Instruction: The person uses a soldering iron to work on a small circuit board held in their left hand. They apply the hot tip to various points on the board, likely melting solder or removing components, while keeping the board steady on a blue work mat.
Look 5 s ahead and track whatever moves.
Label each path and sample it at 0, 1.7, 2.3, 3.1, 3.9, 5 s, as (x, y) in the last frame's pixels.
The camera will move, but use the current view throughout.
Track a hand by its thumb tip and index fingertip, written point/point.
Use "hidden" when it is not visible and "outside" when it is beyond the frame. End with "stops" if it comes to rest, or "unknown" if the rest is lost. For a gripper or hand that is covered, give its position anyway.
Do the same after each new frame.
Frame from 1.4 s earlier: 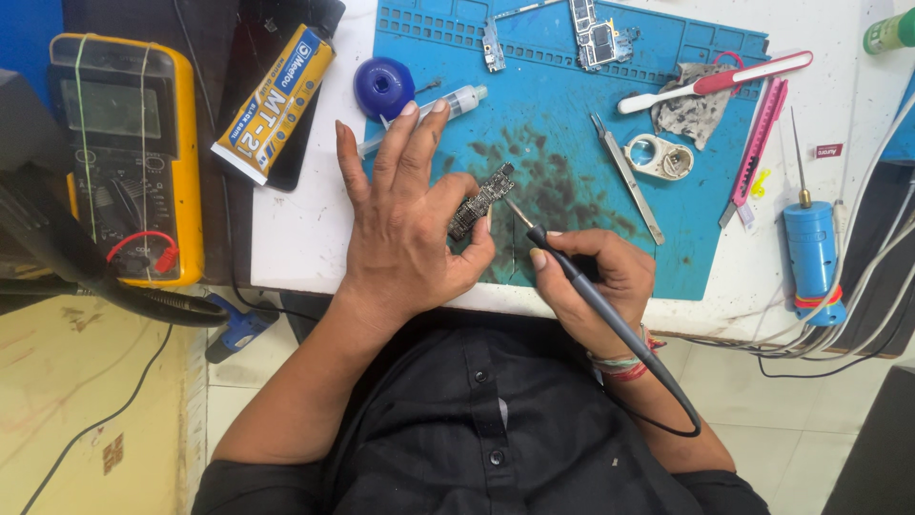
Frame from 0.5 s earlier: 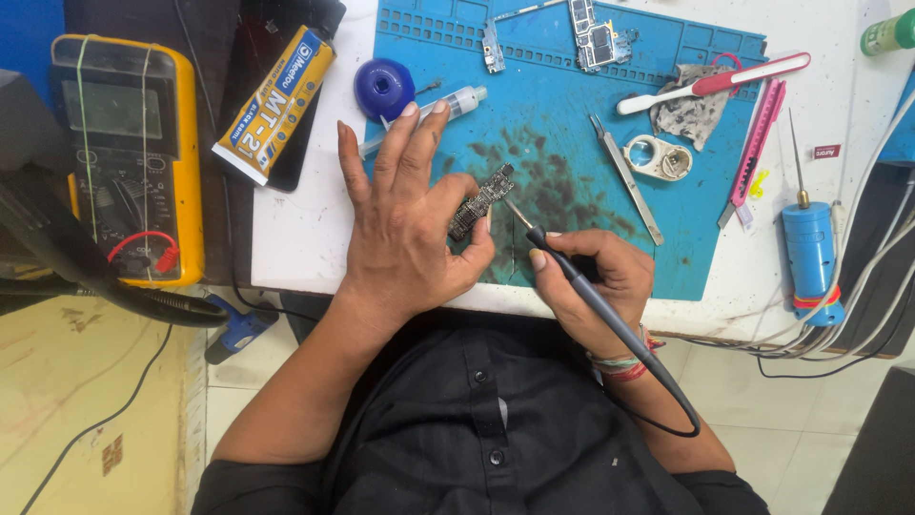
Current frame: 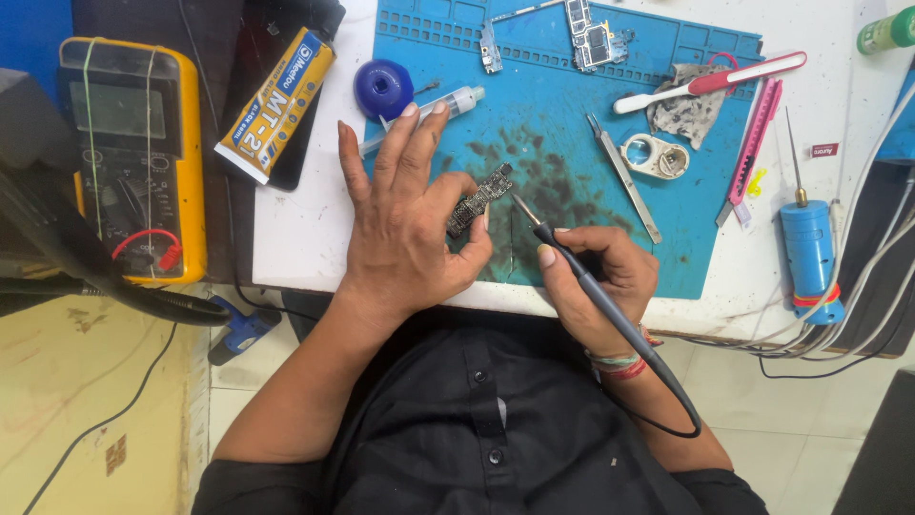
soldering iron with dark grey handle: (593, 289) (614, 281) (600, 289) (583, 291) stops
left hand: (483, 219)/(463, 201) (417, 47)/outside (477, 250)/(453, 214) (475, 232)/(455, 204) stops
right hand: (549, 248)/(564, 235) (568, 240)/(584, 225) (554, 253)/(565, 239) (534, 255)/(549, 242) stops

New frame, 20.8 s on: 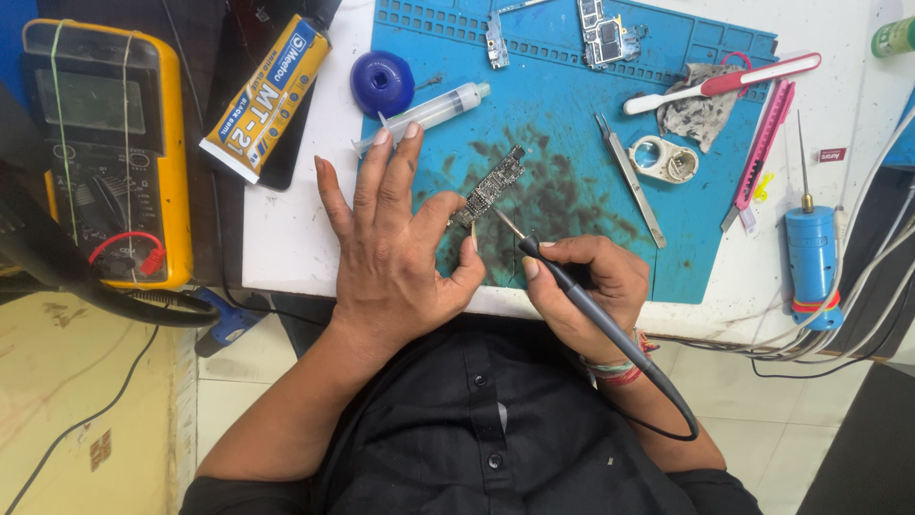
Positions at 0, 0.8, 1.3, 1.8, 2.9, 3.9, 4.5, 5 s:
soldering iron with dark grey handle: (579, 299) (584, 295) (584, 294) (587, 289) (598, 292) (526, 243) (607, 264) (607, 305)
small narrow circuit board: (488, 189) (488, 188) (488, 188) (486, 188) (484, 190) (478, 210) (513, 200) (514, 181)
left hand: (471, 242)/(451, 208) (471, 243)/(452, 207) (471, 243)/(451, 207) (472, 243)/(452, 203) (478, 508)/(464, 466) (465, 473)/(465, 464) (480, 261)/(466, 233) (486, 229)/(481, 180)
right hand: (531, 261)/(548, 251) (536, 256)/(554, 245) (536, 255)/(552, 245) (544, 249)/(561, 237) (556, 239)/(559, 219) (514, 219)/(496, 177) (568, 230)/(600, 184) (562, 259)/(576, 245)

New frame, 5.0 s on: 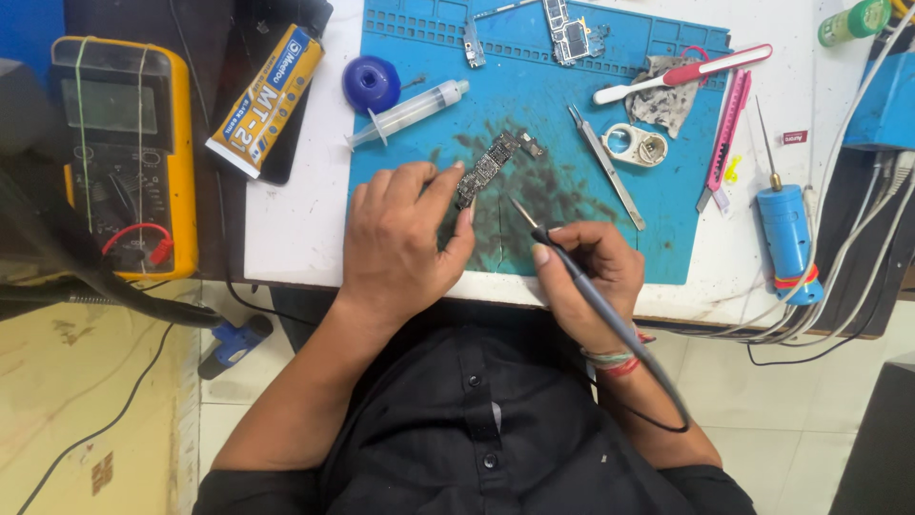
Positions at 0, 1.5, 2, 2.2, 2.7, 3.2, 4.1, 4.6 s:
soldering iron with dark grey handle: (588, 290) (571, 276) (571, 275) (570, 274) (568, 275) (567, 275) (574, 271) (575, 267)
right hand: (542, 248)/(555, 234) (523, 238)/(538, 226) (523, 235)/(538, 223) (523, 235)/(539, 223) (521, 238)/(537, 225) (521, 238)/(536, 225) (530, 232)/(545, 219) (534, 228)/(552, 215)

